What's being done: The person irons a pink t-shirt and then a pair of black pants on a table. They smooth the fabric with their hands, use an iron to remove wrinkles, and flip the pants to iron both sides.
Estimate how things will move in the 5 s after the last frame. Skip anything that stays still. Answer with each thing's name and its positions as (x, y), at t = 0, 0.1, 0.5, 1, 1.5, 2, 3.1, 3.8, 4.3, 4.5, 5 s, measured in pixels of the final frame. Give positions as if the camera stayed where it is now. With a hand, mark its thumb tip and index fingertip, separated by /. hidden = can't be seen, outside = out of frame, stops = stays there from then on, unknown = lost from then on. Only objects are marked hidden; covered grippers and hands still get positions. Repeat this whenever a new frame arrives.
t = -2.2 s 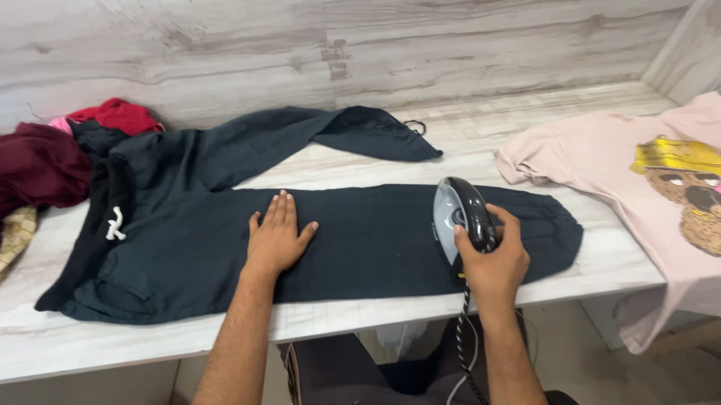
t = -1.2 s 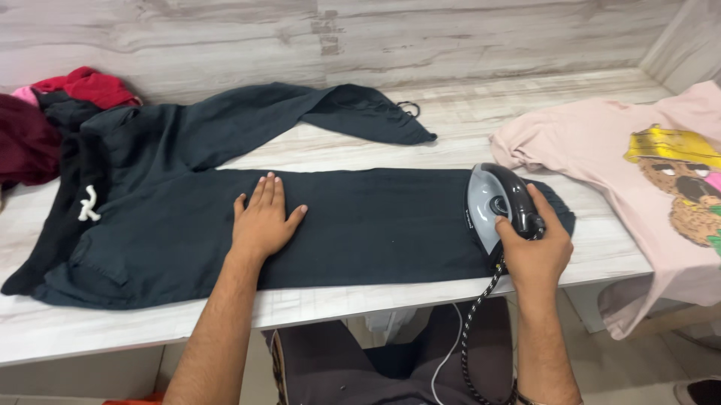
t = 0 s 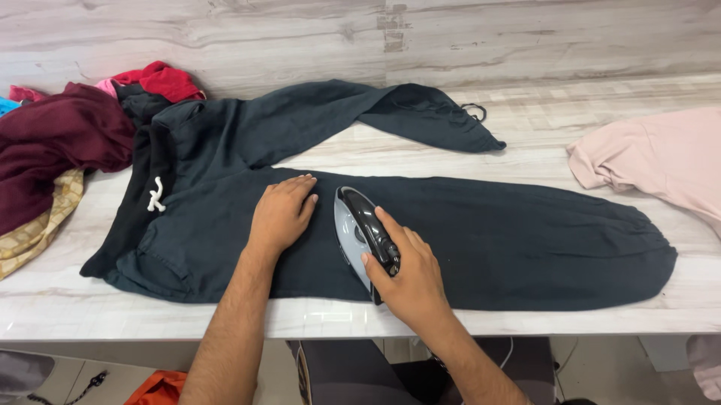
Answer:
black and grey iron: (365, 239) (374, 233) (500, 224) (396, 237) (535, 217) (335, 237) (319, 231) (230, 201) (202, 206) (203, 206) (173, 241)
left hand: (313, 199)/(313, 181) (316, 202)/(313, 181) (322, 200)/(314, 176) (318, 207)/(313, 182) (318, 203)/(311, 179) (305, 203)/(302, 182) (162, 221)/(156, 203) (161, 212)/(163, 192) (157, 211)/(164, 191) (152, 215)/(164, 193) (153, 218)/(160, 191)
right hand: (367, 258)/(382, 211) (375, 253)/(392, 206) (492, 230)/(530, 192) (393, 259)/(418, 213) (530, 219)/(577, 187) (320, 256)/(347, 212) (316, 243)/(336, 197) (245, 209)/(233, 168) (232, 205)/(201, 176) (233, 199)/(201, 176) (211, 227)/(168, 210)

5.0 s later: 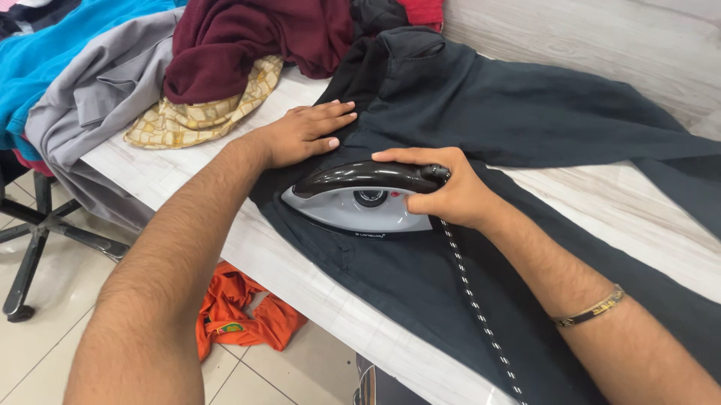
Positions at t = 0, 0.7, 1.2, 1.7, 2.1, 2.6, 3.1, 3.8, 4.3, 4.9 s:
black and grey iron: (366, 199) (358, 242) (396, 297) outside outside outside outside outside outside outside
left hand: (336, 144)/(353, 115) (275, 169)/(276, 143) (271, 159)/(286, 138) (303, 142)/(289, 121) (586, 350)/(587, 287) (595, 348)/(592, 290) (607, 291)/(613, 242) (625, 293)/(633, 238) (710, 346)/outside (708, 343)/(717, 292)
right hand: (413, 206)/(379, 160) (385, 258)/(374, 199) (437, 322)/(406, 254) outside/(696, 404) outside outside outside outside outside outside

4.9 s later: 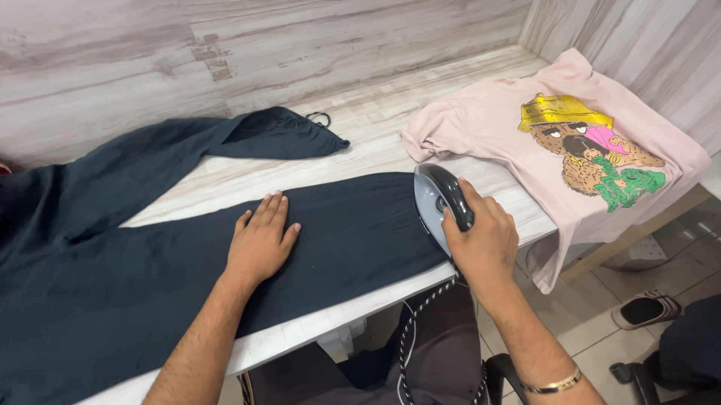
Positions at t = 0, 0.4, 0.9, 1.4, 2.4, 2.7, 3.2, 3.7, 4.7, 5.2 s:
black and grey iron: (443, 206) (455, 201) (467, 201) (459, 215) (363, 229) (414, 217) (321, 235) (415, 204) (407, 198) (380, 196)
right hand: (445, 211)/(460, 176) (460, 209)/(475, 173) (473, 209)/(491, 174) (465, 219)/(493, 190) (371, 236)/(387, 199) (419, 223)/(440, 191) (325, 246)/(334, 208) (418, 208)/(437, 176) (415, 205)/(434, 174) (390, 217)/(410, 184)

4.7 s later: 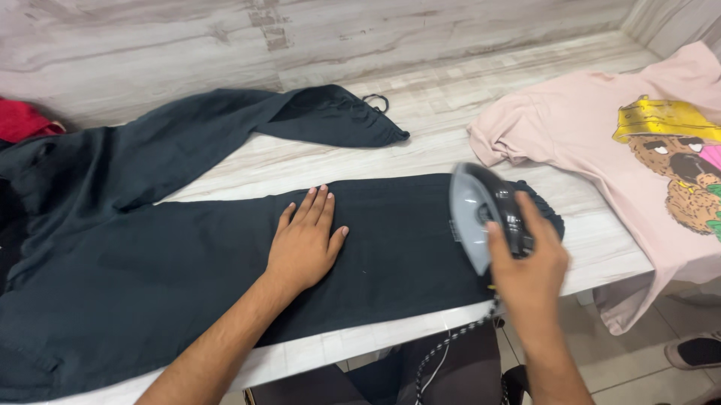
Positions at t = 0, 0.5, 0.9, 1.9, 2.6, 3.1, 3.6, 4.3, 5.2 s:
black and grey iron: (488, 219) (455, 214) (458, 233) (431, 211) (427, 207) (439, 214) stops
black drawstring pants: (191, 242) (191, 242) (191, 242) (191, 242) (191, 242) (191, 242) (208, 225) (209, 212) (211, 214)
left hand: (342, 230)/(327, 194) (350, 230)/(333, 195) (347, 231)/(332, 196) (348, 231)/(332, 196) (349, 224)/(334, 193) (307, 122)/(293, 110) (291, 114)/(277, 106) (279, 64)/(276, 49) (287, 45)/(281, 36)
right hand: (489, 224)/(518, 190) (457, 233)/(485, 197) (452, 200)/(453, 211) (417, 270)/(425, 227) (423, 272)/(420, 239) (475, 128)/(473, 135) (388, 96)/(394, 91) (405, 59)/(415, 57) (378, 157)/(383, 126)

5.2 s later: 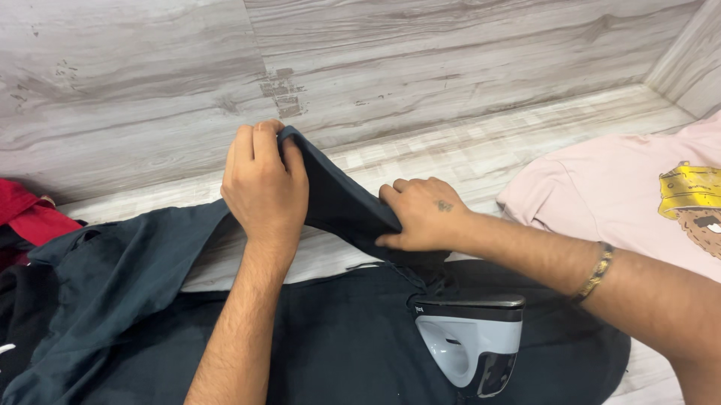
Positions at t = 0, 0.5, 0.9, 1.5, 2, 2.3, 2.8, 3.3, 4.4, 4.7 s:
black and grey iron: (472, 343) (472, 343) (472, 343) (472, 343) (472, 343) (472, 343) (472, 343) (472, 343) (444, 300) (406, 325)
black drawstring pants: (197, 315) (194, 310) (253, 290) (270, 272) (270, 272) (270, 272) (268, 273) (260, 308) stops
pink t-shirt with bear print: (653, 202) (653, 202) (653, 202) (703, 225) outside outside stops
left hand: (285, 137)/(279, 130) (316, 172)/(319, 164) (373, 234)/(365, 213) (370, 221)/(334, 189) (369, 223)/(334, 191) (370, 222)/(335, 190) (372, 221)/(336, 188) (367, 225)/(338, 190) (365, 292)/(348, 259) (301, 298)/(301, 271)
right hand: (388, 241)/(392, 203) (537, 88)/(530, 86) (538, 214)/(511, 194) (523, 189)/(548, 167) (566, 172)/(587, 156) (511, 165)/(520, 144) (511, 169)/(525, 153) (532, 177)/(550, 167) (434, 350)/(441, 332) (404, 317)/(408, 301)

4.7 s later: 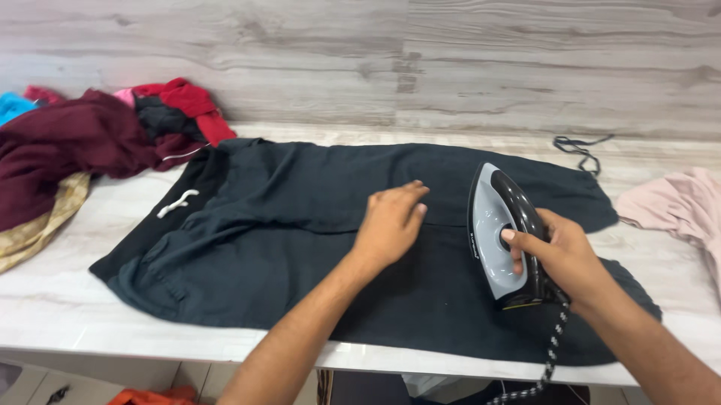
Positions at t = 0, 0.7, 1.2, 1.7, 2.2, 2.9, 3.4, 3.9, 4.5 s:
black and grey iron: (509, 236) (342, 193) (262, 167) (269, 198) (284, 190) (341, 188) (357, 205) (438, 175) (452, 176)
left hand: (421, 209)/(424, 192) (223, 195)/(220, 168) (191, 178)/(160, 142) (228, 209)/(231, 183) (241, 218)/(227, 187) (232, 212)/(224, 175) (308, 199)/(288, 178) (309, 191)/(296, 164) (352, 185)/(333, 164)
right hand: (506, 235)/(508, 230) (337, 182)/(334, 171) (251, 152)/(249, 133) (254, 183)/(262, 160) (284, 185)/(281, 152) (338, 182)/(343, 149) (362, 200)/(356, 167) (437, 167)/(446, 138) (459, 172)/(460, 141)

